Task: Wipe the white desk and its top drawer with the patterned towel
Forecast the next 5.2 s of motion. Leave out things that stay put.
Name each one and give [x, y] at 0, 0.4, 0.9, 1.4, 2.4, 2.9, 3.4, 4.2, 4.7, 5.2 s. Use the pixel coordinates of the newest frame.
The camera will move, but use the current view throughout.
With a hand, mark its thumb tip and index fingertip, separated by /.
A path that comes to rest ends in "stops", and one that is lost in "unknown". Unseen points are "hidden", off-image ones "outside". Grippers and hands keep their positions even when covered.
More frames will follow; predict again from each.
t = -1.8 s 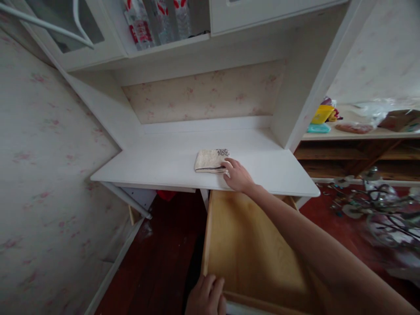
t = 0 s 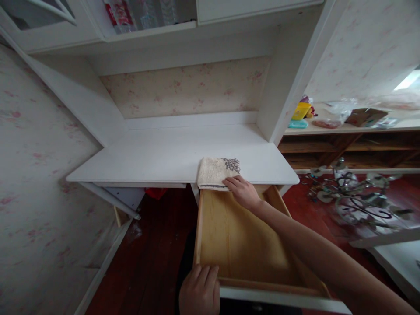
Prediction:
cream towel with dark pattern: [219, 172] [222, 210] [219, 208] [222, 209] [247, 208] [262, 249] [226, 243] [225, 208] [253, 209] [261, 249]
right hand: [233, 189]/[222, 183] [233, 226]/[223, 219] [216, 214]/[215, 205] [211, 211]/[211, 199] [238, 208]/[248, 195] [270, 273]/[254, 235] [219, 265]/[217, 231] [218, 217]/[214, 202] [250, 221]/[246, 205] [264, 273]/[248, 244]

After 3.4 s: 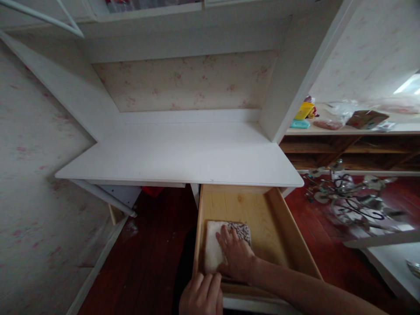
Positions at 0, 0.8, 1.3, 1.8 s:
cream towel with dark pattern: [226, 247] [225, 209] [254, 211] [263, 254]
right hand: [220, 271]/[217, 234] [218, 220]/[214, 203] [252, 224]/[248, 207] [267, 279]/[250, 248]

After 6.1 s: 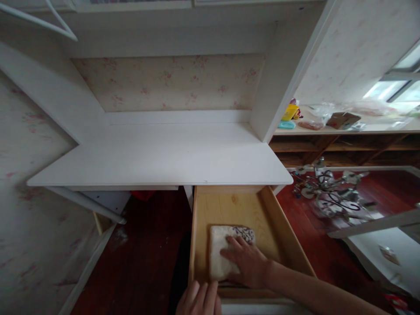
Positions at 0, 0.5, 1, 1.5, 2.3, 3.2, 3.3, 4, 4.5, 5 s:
cream towel with dark pattern: [231, 251] [215, 215] [215, 208] [212, 218] [227, 207] hidden hidden [224, 265] [209, 245] [203, 209]
right hand: [231, 283]/[221, 254] [207, 228]/[204, 214] [219, 221]/[210, 207] [213, 220]/[203, 221] [232, 207]/[227, 209] unknown

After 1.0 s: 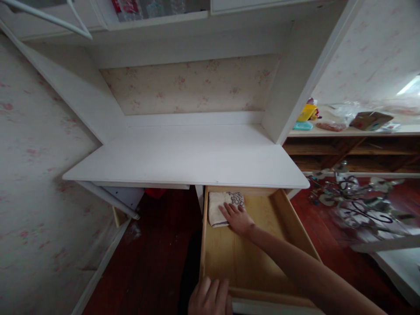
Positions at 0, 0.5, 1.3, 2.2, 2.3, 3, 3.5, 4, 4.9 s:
cream towel with dark pattern: [225, 208] [223, 217] [237, 209] hidden hidden [234, 265] [219, 244] [214, 209] [224, 205]
right hand: [229, 222]/[220, 208] [223, 220]/[214, 220] [243, 209]/[237, 211] unknown

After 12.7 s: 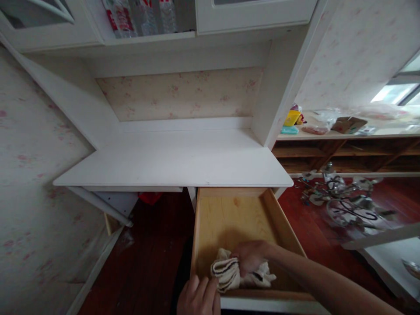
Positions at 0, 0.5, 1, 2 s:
cream towel with dark pattern: [239, 270] [264, 227] [250, 230] [227, 243]
right hand: [243, 281]/[242, 278] [269, 229]/[261, 226] [262, 235]/[249, 226] [238, 248]/[223, 236]

